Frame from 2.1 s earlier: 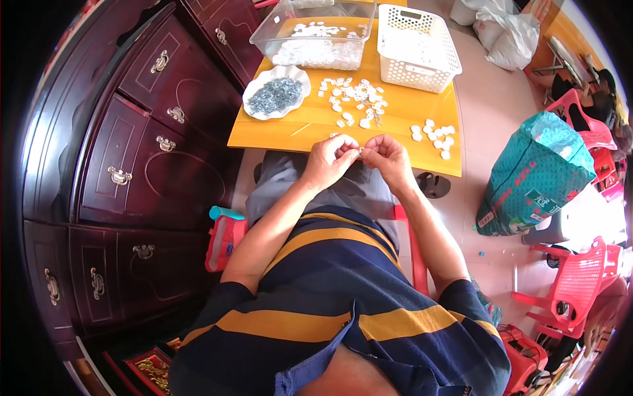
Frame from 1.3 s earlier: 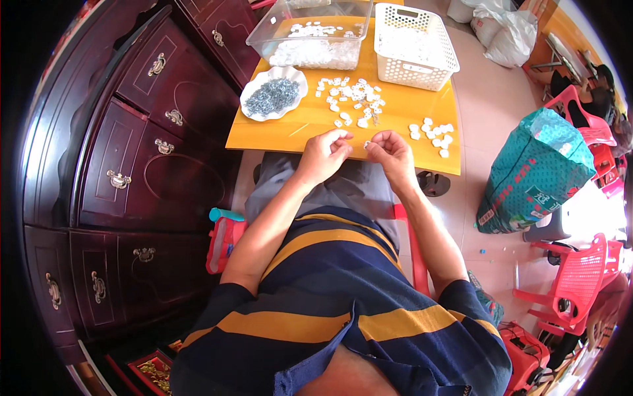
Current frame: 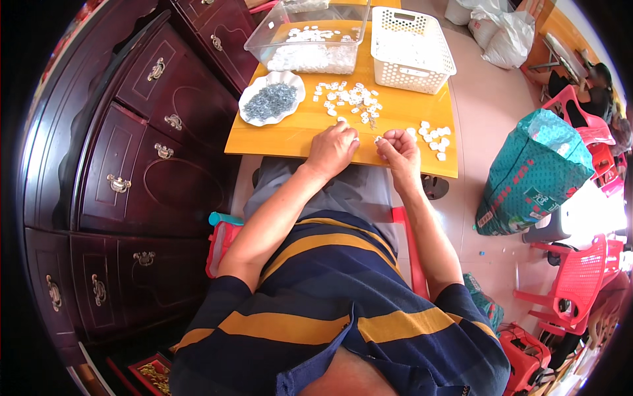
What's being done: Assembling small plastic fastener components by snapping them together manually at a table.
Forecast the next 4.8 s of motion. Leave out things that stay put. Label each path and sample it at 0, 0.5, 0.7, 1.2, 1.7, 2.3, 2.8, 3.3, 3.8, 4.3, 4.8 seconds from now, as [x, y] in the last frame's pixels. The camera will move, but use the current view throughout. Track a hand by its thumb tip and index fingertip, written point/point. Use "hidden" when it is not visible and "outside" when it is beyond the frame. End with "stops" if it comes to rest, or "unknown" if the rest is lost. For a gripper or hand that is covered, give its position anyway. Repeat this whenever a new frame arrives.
small white plastic fastener base: [378, 140] [378, 139] [377, 140] [377, 140] [377, 141] [371, 142] [367, 147] [364, 148] [359, 150] stops
small white plastic fastener cap: hidden hidden hidden hidden hidden [352, 137] [352, 141] [355, 144] [357, 147] stops
left hand: [357, 142]/[353, 140] [355, 142]/[356, 138] [355, 145]/[357, 139] [356, 145]/[355, 140] [355, 144]/[354, 141] [350, 139]/[355, 140] [352, 142]/[354, 139] [352, 143]/[354, 139] [355, 146]/[358, 143] [364, 160]/[363, 137] [361, 161]/[360, 144]
right hand: [380, 141]/[385, 136] [380, 141]/[385, 137] [379, 140]/[383, 136] [379, 141]/[383, 136] [379, 141]/[383, 137] [374, 143]/[378, 138] [369, 146]/[372, 141] [366, 149]/[370, 143] [362, 151]/[361, 149] [363, 148]/[358, 150] [364, 148]/[355, 153]

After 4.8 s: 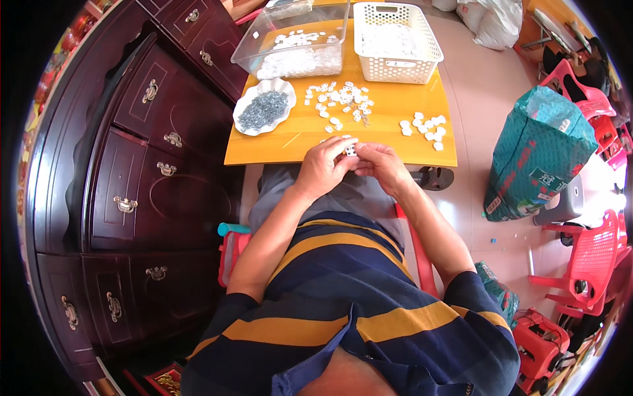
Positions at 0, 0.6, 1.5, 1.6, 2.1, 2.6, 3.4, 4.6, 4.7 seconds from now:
small white plastic fastener base: [350, 150] [352, 150] [378, 143] [388, 145] [396, 143] [405, 140] stops
small white plastic fastener base: hidden hidden hidden hidden hidden hidden [345, 138] [349, 158] [349, 159]
left hand: [357, 160]/[354, 142] [354, 155]/[354, 141] [338, 132]/[337, 128] [341, 125]/[339, 122] [350, 116]/[346, 117] [318, 125]/[315, 126] [322, 138]/[327, 135] [345, 149]/[349, 152] [345, 150]/[349, 152]
right hand: [359, 146]/[350, 152] [358, 145]/[351, 153] [387, 140]/[386, 144] [395, 140]/[397, 145] [394, 129]/[397, 130] [346, 140]/[349, 138] [349, 133]/[347, 134] [352, 160]/[356, 154] [352, 160]/[356, 154]

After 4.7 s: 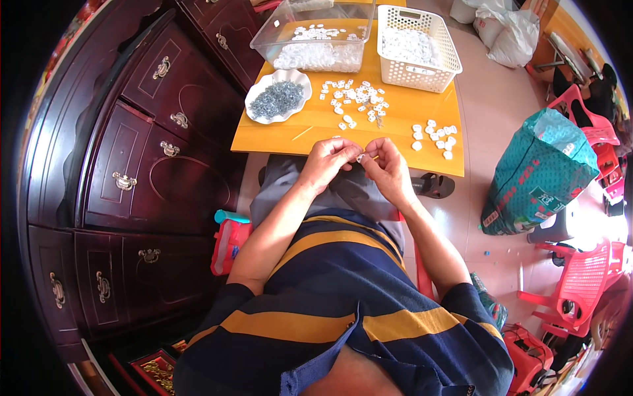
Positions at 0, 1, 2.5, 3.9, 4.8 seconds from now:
small white plastic fastener cap: hidden hidden [348, 142] [357, 155] [359, 158]
left hand: [357, 148]/[361, 151] [362, 152]/[363, 153] [348, 143]/[351, 138] [355, 159]/[360, 152] [357, 162]/[362, 155]

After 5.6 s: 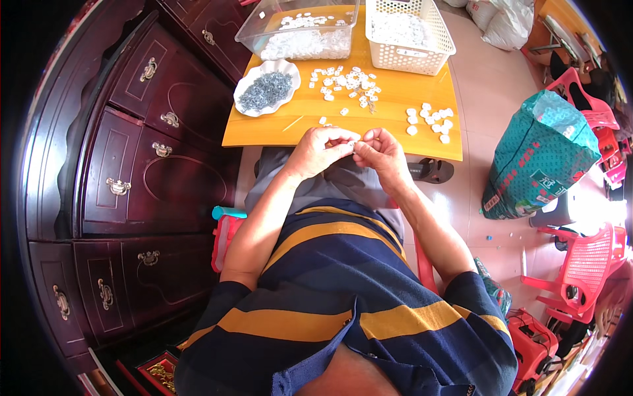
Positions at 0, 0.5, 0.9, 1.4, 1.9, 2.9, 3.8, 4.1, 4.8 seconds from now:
small white plastic fastener base: [353, 146] [353, 142] [355, 144] [354, 147] [358, 145] hidden [421, 127] stops
left hand: [352, 148]/[356, 141] [360, 153]/[356, 134] [361, 153]/[357, 139] [360, 151]/[359, 137] [362, 147]/[363, 137] [374, 132]/[373, 113] [357, 150]/[355, 149] [358, 148]/[352, 148] [347, 141]/[345, 140]
right hand: [358, 144]/[364, 140] [361, 139]/[369, 138] [366, 135]/[367, 138] [361, 138]/[364, 139] [365, 138]/[368, 138] [424, 117]/[427, 114] [346, 110]/[350, 108] [350, 107]/[354, 104] [370, 112]/[373, 114]

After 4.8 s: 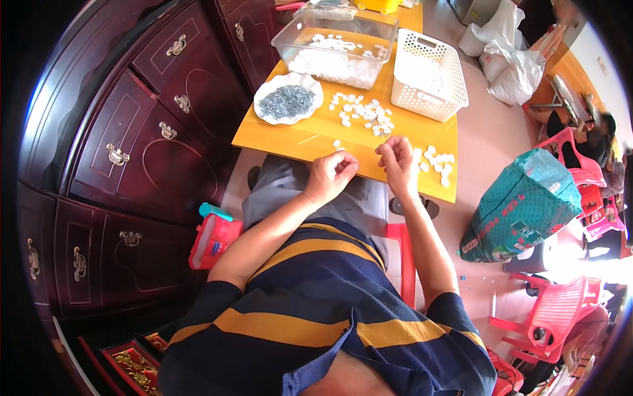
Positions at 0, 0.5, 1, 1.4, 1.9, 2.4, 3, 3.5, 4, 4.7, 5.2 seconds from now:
left hand: [357, 167]/[355, 167] [354, 162]/[354, 162] [355, 165]/[357, 165] [355, 166]/[355, 167] [352, 165]/[353, 165] [352, 166]/[353, 167] [354, 167]/[353, 169] [338, 134]/[340, 127] [345, 125]/[345, 121] [349, 157]/[351, 154] [350, 161]/[353, 157]
right hand: [384, 145]/[386, 148] [365, 170]/[365, 170] [367, 169]/[365, 167] [365, 171]/[361, 168] [364, 170]/[361, 167] [363, 171]/[363, 162] [361, 172]/[368, 167] [366, 166]/[368, 160] [368, 165]/[369, 161] [368, 166]/[367, 163] [363, 169]/[362, 166]

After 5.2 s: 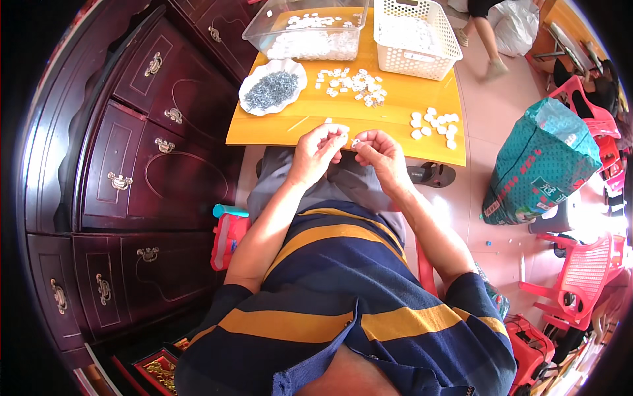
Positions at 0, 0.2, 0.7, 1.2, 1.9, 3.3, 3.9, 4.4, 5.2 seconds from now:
small white plastic fastener cap: [345, 135] [346, 135] [350, 136] [350, 135] [351, 137] [349, 148] [350, 148] [351, 148] [364, 138]
left hand: [343, 137]/[346, 133] [344, 137]/[346, 132] [345, 139]/[349, 133] [344, 138]/[347, 131] [347, 139]/[349, 133] [357, 157]/[353, 139] [356, 154]/[356, 139] [356, 152]/[358, 138] [283, 266]/[302, 262]
right hand: [359, 143]/[358, 140] [358, 144]/[357, 141] [356, 146]/[355, 142] [357, 146]/[356, 142] [357, 146]/[355, 142] [360, 141]/[348, 148] [360, 143]/[350, 149] [360, 143]/[352, 150] [366, 132]/[355, 140]

